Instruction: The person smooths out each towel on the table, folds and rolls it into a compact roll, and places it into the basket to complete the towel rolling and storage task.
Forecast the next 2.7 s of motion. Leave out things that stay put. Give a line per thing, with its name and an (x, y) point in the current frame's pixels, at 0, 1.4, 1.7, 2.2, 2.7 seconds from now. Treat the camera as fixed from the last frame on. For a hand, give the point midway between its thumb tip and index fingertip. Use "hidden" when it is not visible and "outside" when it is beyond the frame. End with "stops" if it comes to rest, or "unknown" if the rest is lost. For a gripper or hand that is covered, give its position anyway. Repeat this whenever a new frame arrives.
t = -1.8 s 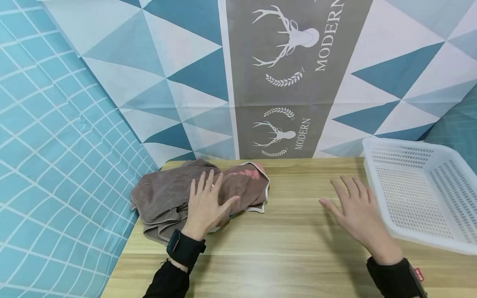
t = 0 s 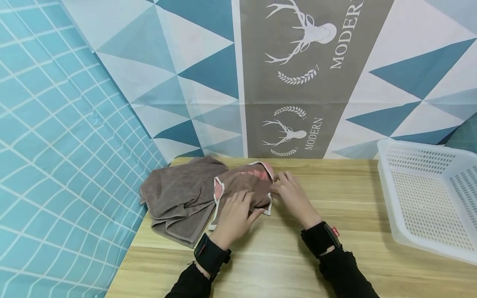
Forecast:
pink bear-print towel: (242, 185) (246, 201) (256, 203) (267, 202) (273, 178)
left hand: (254, 202) (219, 186) (199, 180) (178, 176) (175, 153)
right hand: (266, 195) (281, 204) (310, 206) (356, 205) (384, 172)

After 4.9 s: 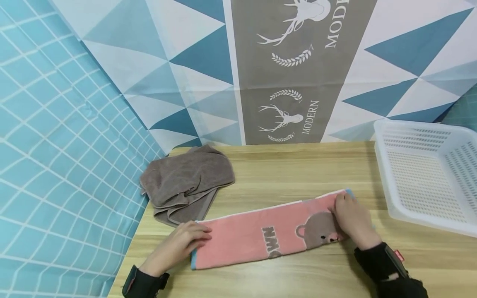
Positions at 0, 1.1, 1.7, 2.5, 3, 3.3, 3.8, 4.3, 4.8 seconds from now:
pink bear-print towel: (273, 232) (310, 218) (317, 221) (326, 214) stops
left hand: (204, 244) (255, 270) (260, 270) (273, 247) (273, 251) (271, 256) (279, 250) (279, 246) (277, 251)
right hand: (335, 205) (323, 192) (285, 282) (297, 274) (295, 272) (291, 276) (300, 267) (301, 272) (307, 260)

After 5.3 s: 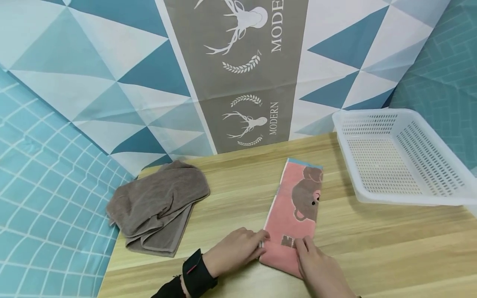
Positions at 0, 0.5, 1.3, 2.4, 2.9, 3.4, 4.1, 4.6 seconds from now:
pink bear-print towel: (294, 215) (295, 214) (289, 224) (278, 228) (279, 225) (278, 221) (270, 237) (275, 241)
left hand: (263, 248) (265, 260) (269, 253) (265, 252) (262, 240) (267, 251) (264, 249) (270, 250)
right hand: (294, 257) (292, 271) (293, 266) (289, 263) (287, 247) (285, 244) (280, 254) (279, 245)

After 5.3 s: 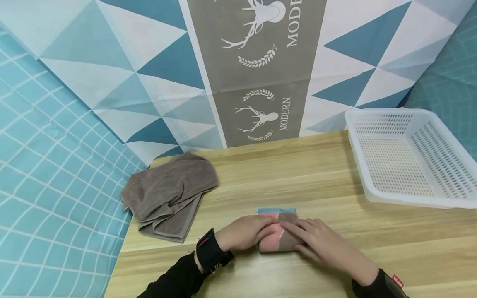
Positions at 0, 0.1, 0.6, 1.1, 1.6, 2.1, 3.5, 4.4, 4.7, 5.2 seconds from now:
pink bear-print towel: (278, 232) (278, 232) (280, 227) (280, 225) (292, 202) (379, 180) (414, 191) (392, 190) stops
left hand: (275, 229) (275, 229) (276, 228) (273, 224) (289, 204) (368, 183) (403, 187) (266, 144) (229, 163) (196, 187)
right hand: (284, 238) (283, 237) (284, 221) (282, 227) (303, 203) (389, 182) (414, 185) (259, 164) (230, 178) (207, 192)

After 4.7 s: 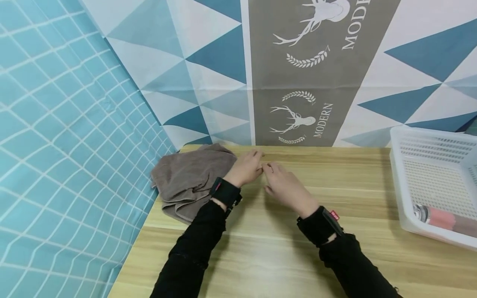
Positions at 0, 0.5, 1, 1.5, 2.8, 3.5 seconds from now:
plain gray-brown towel: (190, 179) (190, 174) (199, 183) (209, 188) (269, 195) (274, 194)
left hand: (260, 162) (223, 180) (232, 179) (224, 182) (214, 170) (221, 184)
right hand: (260, 176) (234, 187) (234, 174) (246, 167) (310, 171) (226, 228)

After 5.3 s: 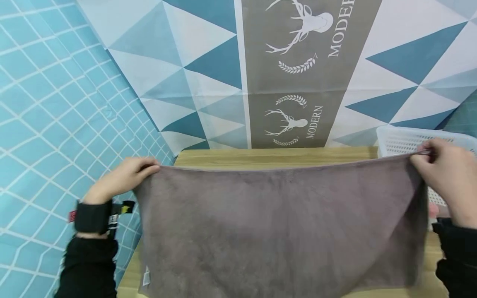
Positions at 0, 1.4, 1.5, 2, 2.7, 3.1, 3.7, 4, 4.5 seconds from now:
plain gray-brown towel: (282, 230) (277, 201) (277, 201) (271, 197) (264, 192) (265, 185) (267, 181) (260, 181) (265, 181)
left hand: (154, 169) (175, 238) (174, 235) (158, 217) (149, 198) (161, 171) (163, 169) (161, 195) (162, 195)

